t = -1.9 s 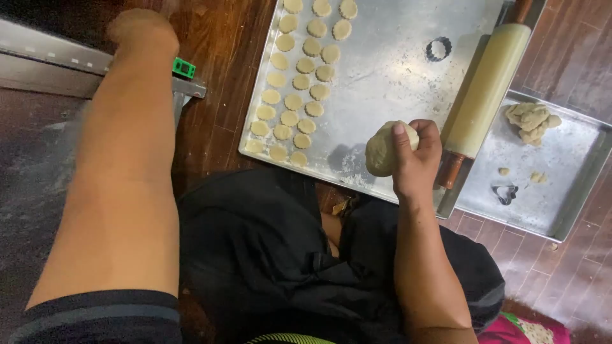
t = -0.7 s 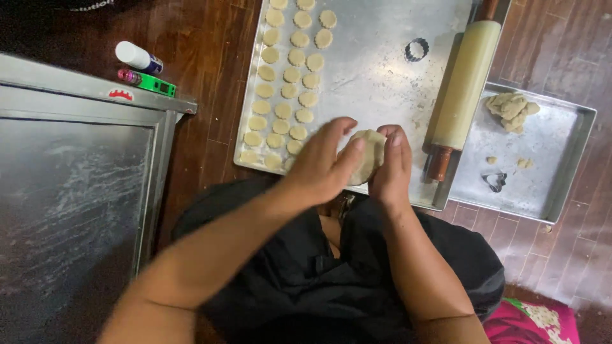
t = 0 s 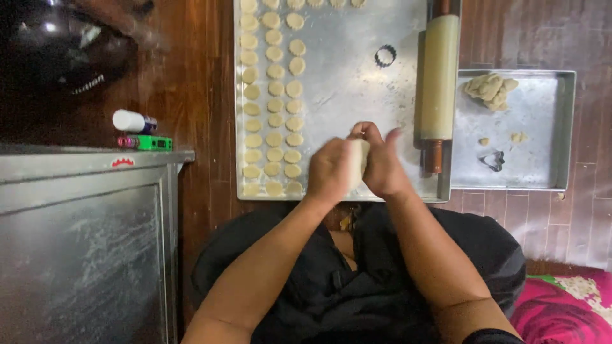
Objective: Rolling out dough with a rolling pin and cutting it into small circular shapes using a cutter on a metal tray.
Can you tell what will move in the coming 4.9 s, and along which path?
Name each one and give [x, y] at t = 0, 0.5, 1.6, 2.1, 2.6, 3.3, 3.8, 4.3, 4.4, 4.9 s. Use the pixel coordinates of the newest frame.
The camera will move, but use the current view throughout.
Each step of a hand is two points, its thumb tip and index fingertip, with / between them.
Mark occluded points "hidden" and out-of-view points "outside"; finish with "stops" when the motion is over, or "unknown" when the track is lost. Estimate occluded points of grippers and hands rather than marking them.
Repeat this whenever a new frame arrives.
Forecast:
large smooth lump of pale dough: [356, 162] [342, 151] [365, 189] [363, 160] [354, 184] [341, 158] [364, 180] [353, 161] stops
left hand: [347, 141]/[354, 158] [314, 121]/[329, 130] [352, 159]/[358, 184] [334, 146]/[343, 147] [333, 142]/[350, 178] [344, 146]/[340, 138] [360, 148]/[367, 180] [341, 145]/[344, 141] [343, 146]/[349, 158] [328, 129]/[342, 153]
right hand: [373, 122]/[348, 132] [342, 151]/[361, 146] [395, 142]/[387, 163] [387, 128]/[374, 135] [372, 148]/[360, 169] [362, 135]/[349, 152] [396, 124]/[361, 136] [372, 128]/[368, 140] [363, 138]/[359, 146] [400, 119]/[370, 111]

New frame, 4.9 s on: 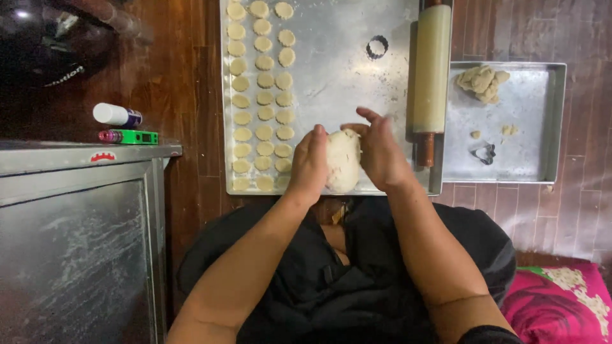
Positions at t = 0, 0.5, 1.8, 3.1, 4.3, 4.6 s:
left hand: [316, 127]/[333, 151] [328, 143]/[334, 153] [318, 131]/[333, 154] [330, 139]/[331, 160] [332, 143]/[333, 167] [324, 136]/[322, 127]
right hand: [389, 114]/[359, 107] [350, 144]/[332, 159] [380, 118]/[348, 122] [347, 143]/[338, 169] [369, 127]/[340, 138] [364, 127]/[349, 149]

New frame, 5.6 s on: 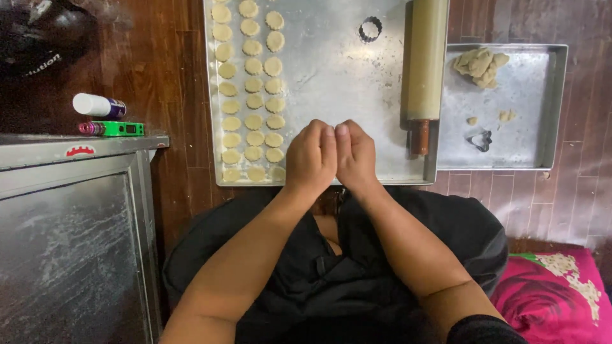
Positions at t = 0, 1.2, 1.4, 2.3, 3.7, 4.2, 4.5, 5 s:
large smooth lump of pale dough: hidden [333, 153] [335, 149] [345, 161] hidden [334, 150] stops
left hand: [330, 129]/[330, 140] [311, 121]/[326, 135] [310, 121]/[323, 128] [336, 134]/[333, 157] [337, 136]/[330, 156] [309, 121]/[320, 146] [347, 142]/[337, 161] [322, 122]/[315, 113]
right hand: [344, 124]/[332, 144] [376, 109]/[341, 115] [364, 112]/[343, 127] [367, 124]/[347, 147] [357, 130]/[338, 151] [359, 121]/[344, 135] [352, 124]/[345, 148] [352, 121]/[345, 150]

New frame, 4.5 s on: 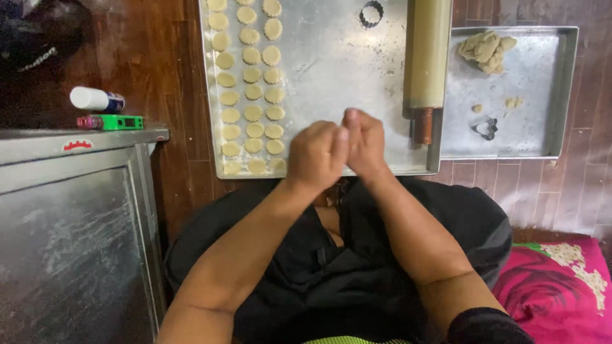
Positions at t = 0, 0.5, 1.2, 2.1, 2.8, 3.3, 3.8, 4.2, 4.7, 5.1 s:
large smooth lump of pale dough: [333, 139] [333, 137] [352, 165] [342, 143] [344, 146] [336, 131] [336, 123] [326, 120] [342, 150] [347, 137]
left hand: [346, 131]/[336, 151] [320, 111]/[313, 102] [347, 127]/[352, 155] [322, 111]/[331, 141] [327, 111]/[339, 141] [305, 105]/[323, 126] [333, 144]/[327, 128] [300, 111]/[308, 115] [316, 115]/[334, 116] [363, 149]/[346, 112]
right hand: [352, 113]/[345, 137] [351, 109]/[345, 139] [396, 97]/[347, 116] [377, 100]/[359, 96] [385, 94]/[353, 121] [415, 96]/[377, 92] [361, 126]/[338, 130] [349, 119]/[343, 117] [347, 148]/[390, 105] [363, 131]/[350, 133]

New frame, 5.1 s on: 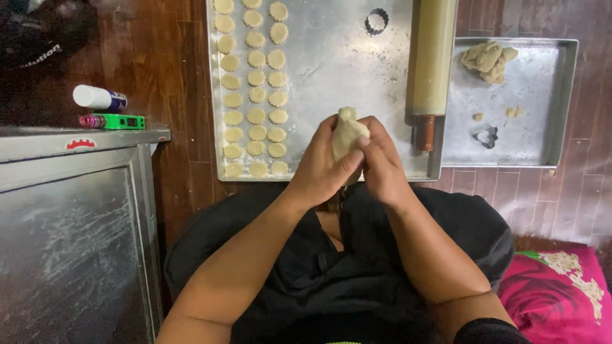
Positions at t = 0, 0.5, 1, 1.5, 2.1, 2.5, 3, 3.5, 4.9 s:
large smooth lump of pale dough: [349, 140] [352, 151] [353, 148] [353, 140] [358, 156] [357, 135] [358, 150] [359, 130] [383, 146]
left hand: [365, 152]/[348, 115] [353, 158]/[346, 129] [348, 164]/[348, 128] [352, 165]/[348, 135] [343, 177]/[347, 136] [346, 153]/[337, 137] [365, 173]/[358, 140] [345, 155]/[333, 130] [376, 193]/[363, 145]
right hand: [365, 134]/[352, 136] [362, 138]/[350, 106] [384, 113]/[383, 120] [372, 143]/[376, 103] [383, 115]/[380, 130] [394, 112]/[383, 91] [404, 122]/[385, 130] [368, 128]/[376, 99] [373, 141]/[377, 138]

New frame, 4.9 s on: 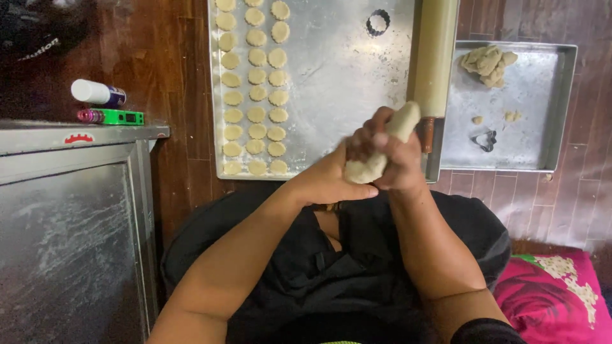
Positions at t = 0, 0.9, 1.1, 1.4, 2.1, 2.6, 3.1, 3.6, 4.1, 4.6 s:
large smooth lump of pale dough: [384, 145] [372, 148] [348, 146] [344, 128] [315, 164] [316, 138] [303, 141] [289, 134] [314, 133] [314, 135]
left hand: [376, 193]/[363, 144] [346, 136]/[343, 123] [323, 125]/[359, 124] [316, 124]/[347, 111] [327, 124]/[323, 122] [314, 120]/[311, 108] [290, 106]/[288, 104] [285, 94]/[283, 111] [334, 124]/[305, 100] [300, 113]/[323, 114]
right hand: [375, 140]/[379, 137] [363, 149]/[372, 116] [330, 148]/[379, 94] [328, 141]/[347, 115] [313, 189]/[307, 147] [313, 164]/[327, 144] [319, 186]/[322, 142] [310, 187]/[327, 142] [314, 167]/[317, 143] [312, 193]/[305, 169]

